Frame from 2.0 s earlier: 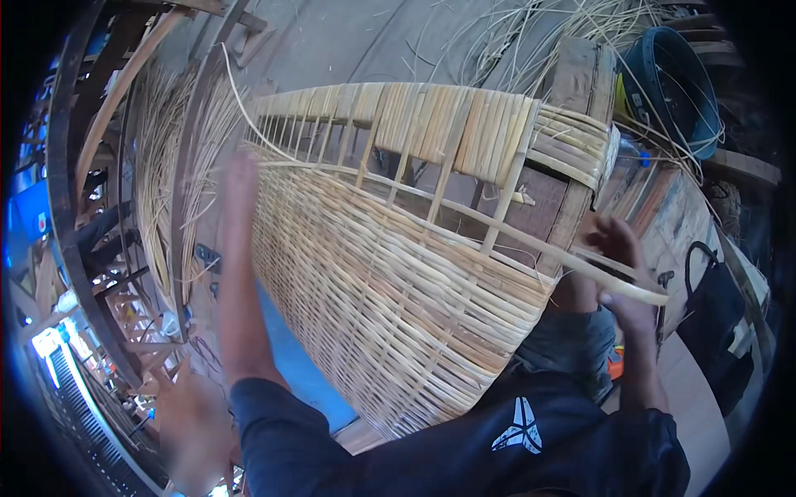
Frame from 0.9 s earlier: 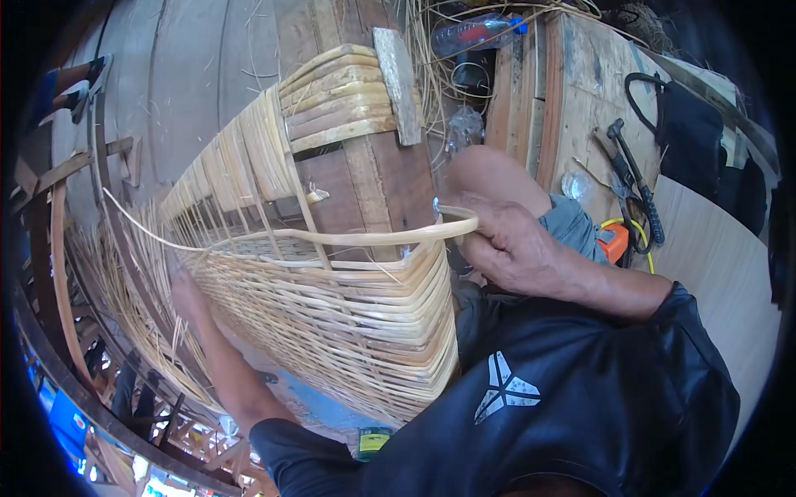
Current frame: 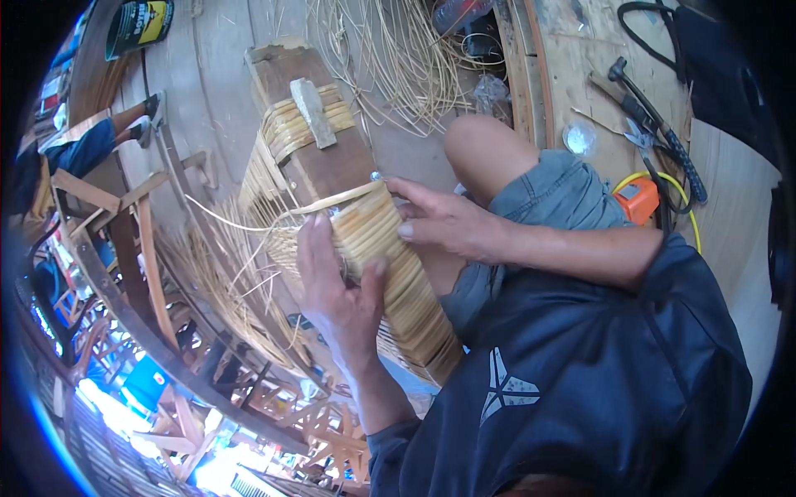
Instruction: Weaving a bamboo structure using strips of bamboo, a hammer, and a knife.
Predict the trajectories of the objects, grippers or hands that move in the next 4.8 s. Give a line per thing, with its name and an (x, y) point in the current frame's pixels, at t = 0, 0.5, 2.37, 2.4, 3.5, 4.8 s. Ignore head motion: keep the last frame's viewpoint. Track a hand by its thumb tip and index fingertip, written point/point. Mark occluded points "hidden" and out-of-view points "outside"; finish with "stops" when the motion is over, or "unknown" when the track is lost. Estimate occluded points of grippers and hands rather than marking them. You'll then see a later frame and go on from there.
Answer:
woven bamboo panel on wooden frame: (342, 230) (345, 244) (364, 238) (363, 238) (368, 220) (392, 221)
black-handled hammer: (657, 124) (657, 124) (657, 124) (657, 124) (644, 108) (427, 129)
long bamboo strip: (311, 207) (296, 217) (298, 203) (299, 204) (315, 215) (338, 197)
left hand: (365, 254)/(322, 222) (353, 247)/(316, 226) (273, 240)/(270, 234) (272, 240)/(272, 237) (261, 226)/(263, 231) (258, 224)/(267, 232)
right hand: (400, 231)/(373, 188) (390, 197)/(369, 193) (387, 161)/(398, 194) (385, 161)/(395, 194) (647, 115)/(651, 95) (447, 193)/(467, 193)

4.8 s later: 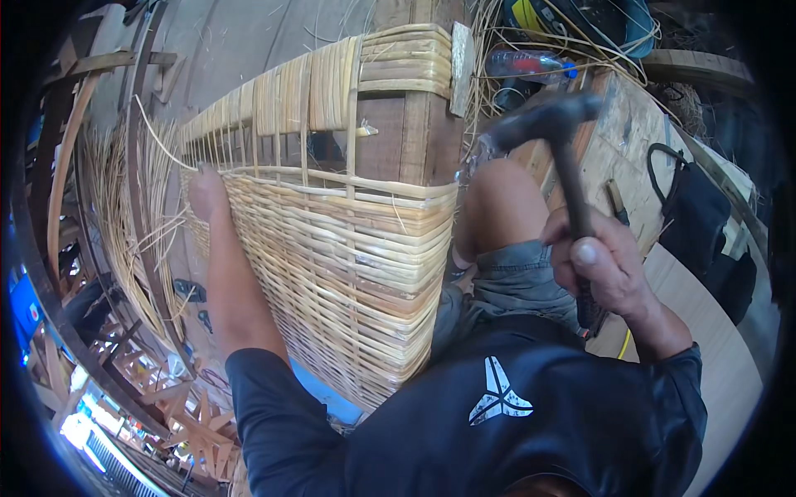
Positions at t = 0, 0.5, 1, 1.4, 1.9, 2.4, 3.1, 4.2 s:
woven bamboo panel on wooden frame: (342, 224) (341, 229) (315, 216) (319, 237) (319, 237) (315, 246) (329, 237) (336, 227)
black-handled hammer: (570, 180) (528, 204) (630, 196) (636, 245) stops
dark-handled knife: hidden hidden hidden (353, 430) (403, 336) (375, 121) (170, 282) (613, 253)
long bamboo strip: (317, 175) (315, 177) (298, 178) (275, 158) (275, 158) (275, 158) (237, 170) (379, 200)
left hand: (204, 163)/(206, 178) (203, 164)/(206, 177) (195, 165)/(196, 177) (180, 347)/(280, 303) (321, 219)/(305, 165) (337, 219)/(324, 168) (266, 193)/(257, 166) (423, 235)/(354, 172)
right hand: (564, 247)/(541, 246) (551, 253)/(533, 250) (625, 213)/(627, 210) (588, 247)/(576, 218) (497, 222)/(468, 153) (472, 129)/(463, 106) (266, 161)/(306, 135) (495, 242)/(482, 212)

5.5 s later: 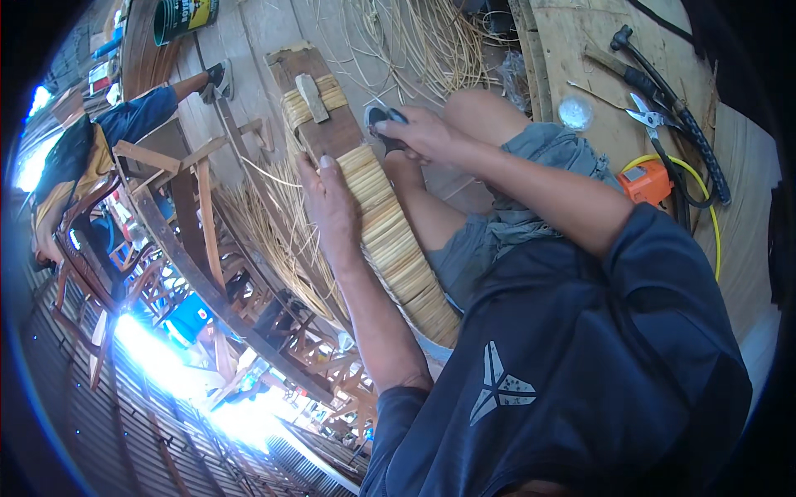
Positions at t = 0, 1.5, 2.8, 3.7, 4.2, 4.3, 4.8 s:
woven bamboo panel on wooden frame: (354, 205) (377, 212) (308, 198) (336, 201) (370, 301) (372, 312) (389, 373)
dark-handled knife: (391, 116) (658, 57) (658, 57) (658, 57) (658, 57) (658, 57) hidden
long bamboo strip: (286, 181) (305, 187) hidden hidden hidden hidden hidden
left hand: (326, 159)/(303, 153) (423, 313)/(433, 285) (347, 254)/(363, 245) (378, 350)/(387, 335) (387, 439)/(401, 432) (413, 438)/(424, 428) (465, 410)/(456, 412)
right hand: (376, 137)/(389, 143) (481, 200)/(478, 181) outside (332, 36)/(360, 33) (376, 154)/(375, 123) (394, 181)/(394, 150) (416, 165)/(425, 152)

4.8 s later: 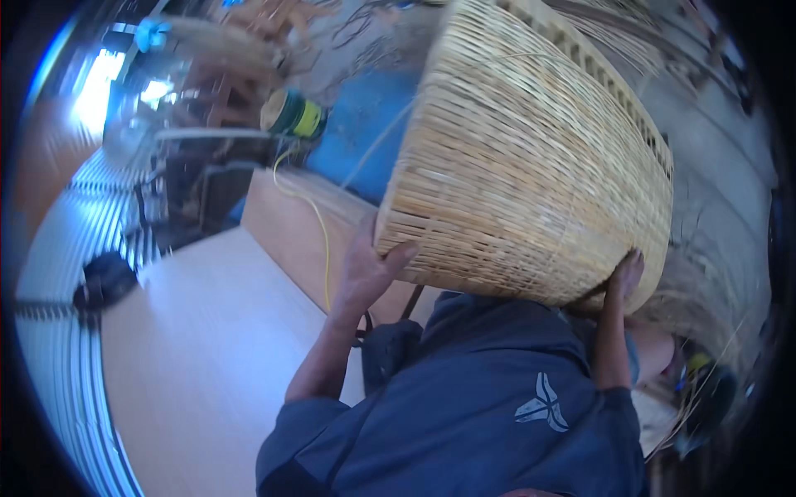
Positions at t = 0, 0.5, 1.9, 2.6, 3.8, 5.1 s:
long thin bamboo strip: (377, 143) (372, 209) outside (621, 104) (617, 90) (640, 75)
left hand: (409, 243)/(389, 211) (418, 252)/(388, 204) outside (637, 95)/(629, 83) (641, 90)/(631, 84) (654, 92)/(664, 91)
right hand: (635, 249)/(632, 253) (640, 251)/(639, 256) (646, 230)/(656, 231) (644, 144)/(646, 142) (634, 143)/(641, 139) (645, 106)/(641, 98)

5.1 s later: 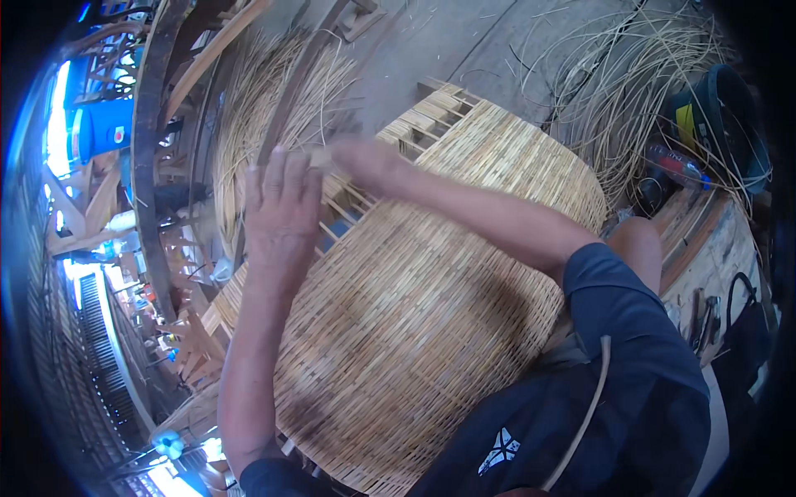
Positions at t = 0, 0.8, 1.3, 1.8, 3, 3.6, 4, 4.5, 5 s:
long thin bamboo strip: (323, 159) (316, 132) (356, 203) (286, 241) (429, 159) (425, 150) (410, 166) (394, 178) (369, 197)
left hand: (328, 205)/(328, 183) (469, 205)/(449, 197) (455, 190)/(416, 161) (296, 337)/(291, 330) (352, 234)/(343, 240) (357, 198)/(346, 191) (313, 223)/(307, 215) (311, 228)/(303, 227) (295, 247)/(288, 246)
right hand: (365, 160)/(357, 155) (320, 151)/(326, 142) unknown

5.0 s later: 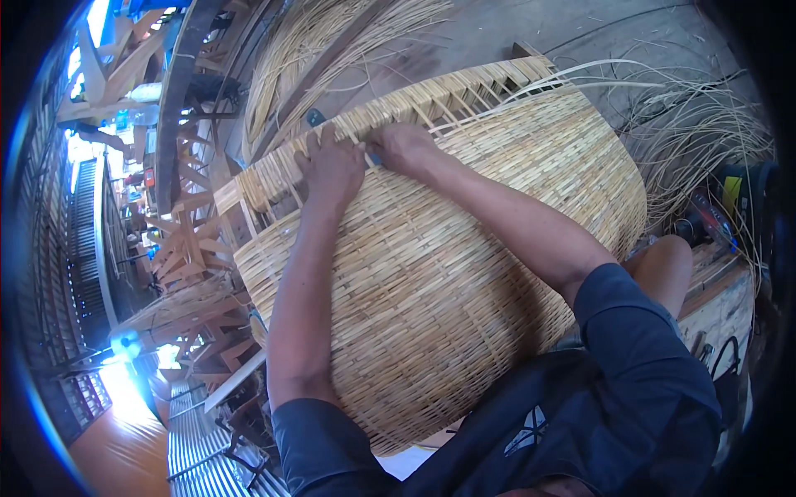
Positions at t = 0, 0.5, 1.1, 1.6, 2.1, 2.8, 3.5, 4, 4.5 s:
long thin bamboo strip: (454, 124) (429, 132) (419, 138) (398, 144) (407, 138) (431, 129) (416, 135) (367, 134) (367, 134)
left hand: (354, 149)/(344, 148) (301, 181)/(295, 181) (312, 188)/(305, 187) (214, 226)/(211, 216) (262, 208)/(253, 203) (280, 205)/(276, 209) (251, 219)/(247, 218) (208, 210)/(201, 211) (570, 169)/(554, 141)
right hand: (369, 151)/(374, 149) (327, 172)/(328, 171) (335, 177)/(330, 177) (279, 176)/(283, 172) (301, 213)/(306, 208) (316, 193)/(317, 192) (289, 209)/(293, 201) (712, 252)/(714, 233) (697, 372)/(702, 368)

